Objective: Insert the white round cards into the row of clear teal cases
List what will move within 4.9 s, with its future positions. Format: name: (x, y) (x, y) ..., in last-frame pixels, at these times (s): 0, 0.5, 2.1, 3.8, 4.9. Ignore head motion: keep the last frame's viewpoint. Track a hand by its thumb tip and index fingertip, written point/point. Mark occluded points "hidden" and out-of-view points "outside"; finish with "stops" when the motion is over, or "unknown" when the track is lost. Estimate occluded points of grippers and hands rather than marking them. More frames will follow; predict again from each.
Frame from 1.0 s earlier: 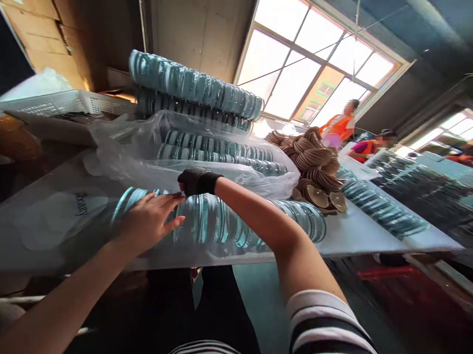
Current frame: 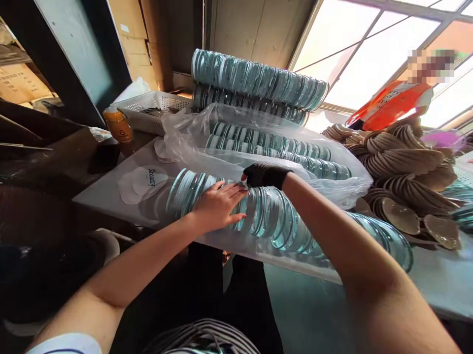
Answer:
left hand: (245, 212)/(249, 191) (242, 208)/(246, 192) (282, 235)/(285, 203) (293, 228)/(297, 201) (313, 234)/(312, 205)
right hand: (251, 182)/(242, 179) (244, 237)/(239, 233) (380, 214)/(389, 213) (296, 196)/(287, 191) (315, 200)/(305, 196)

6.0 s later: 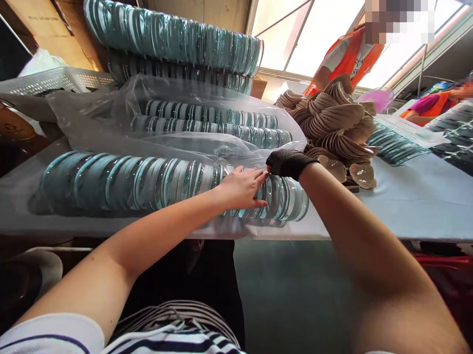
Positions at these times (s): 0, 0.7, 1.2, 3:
left hand: (268, 201)/(268, 173) (267, 200)/(267, 174) (266, 202)/(268, 173) (290, 205)/(293, 176)
right hand: (274, 169)/(272, 168) (277, 172)/(273, 173) (269, 171)/(267, 170) (285, 233)/(279, 227)

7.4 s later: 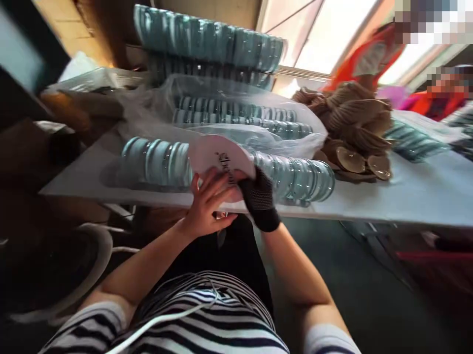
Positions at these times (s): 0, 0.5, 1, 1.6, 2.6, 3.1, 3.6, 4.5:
stack of white round cards: (220, 165) (226, 192) (224, 199) (229, 190) (254, 226) (252, 206) (252, 186) (330, 147)
white round card: hidden hidden hidden hidden hidden hidden (270, 185) (348, 210)
left hand: (227, 211)/(222, 190) (216, 187)/(226, 175) (218, 197)/(224, 184) (217, 199)/(221, 196) (245, 214)/(253, 213) (250, 210)/(255, 206) (255, 191)/(251, 190) (320, 144)/(322, 142)

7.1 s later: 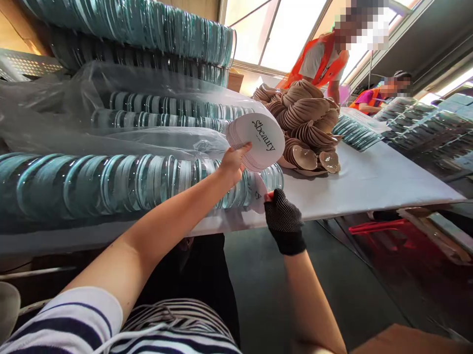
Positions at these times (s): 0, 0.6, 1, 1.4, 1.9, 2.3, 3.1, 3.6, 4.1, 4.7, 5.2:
stack of white round cards: (256, 142) (256, 138) (249, 153) (238, 134) (236, 135) (233, 135) (219, 145) (204, 131) (203, 132) (201, 130) (207, 130)
white round card: hidden hidden hidden (261, 221) (237, 194) hidden hidden hidden hidden hidden hidden
white round card: hidden hidden hidden hidden hidden hidden (246, 140) (220, 202) (213, 186) hidden hidden
left hand: (251, 143)/(248, 136) (254, 143)/(252, 137) (254, 155)/(254, 153) (232, 136)/(228, 130) (229, 136)/(226, 130) (226, 136)/(223, 131) (226, 149)/(227, 148) (199, 132)/(196, 128) (197, 131)/(194, 125) (191, 130)/(189, 127) (202, 134)/(201, 128)
right hand: (266, 196)/(267, 198) (281, 175)/(279, 170) unknown

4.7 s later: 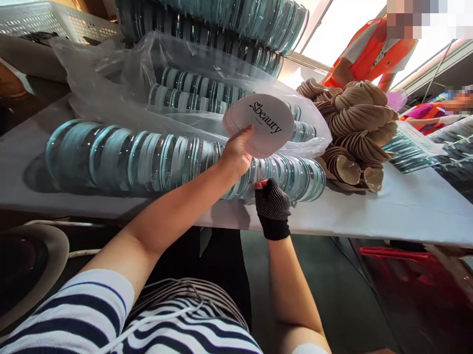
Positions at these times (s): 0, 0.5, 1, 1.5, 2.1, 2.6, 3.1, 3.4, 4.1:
stack of white round cards: (259, 125) (271, 127) (254, 121) (246, 120) (228, 115) (253, 132) (244, 129) (167, 86) (153, 92)
white round card: hidden hidden hidden hidden hidden hidden (266, 129) (317, 147) (252, 208)
left hand: (251, 123)/(244, 119) (266, 131)/(264, 123) (251, 124)/(250, 119) (238, 119)/(238, 115) (227, 109)/(226, 107) (250, 129)/(249, 131) (251, 133)/(247, 135) (155, 98)/(152, 83) (144, 103)/(135, 73)
right hand: (260, 184)/(260, 188) (291, 168)/(290, 165) unknown

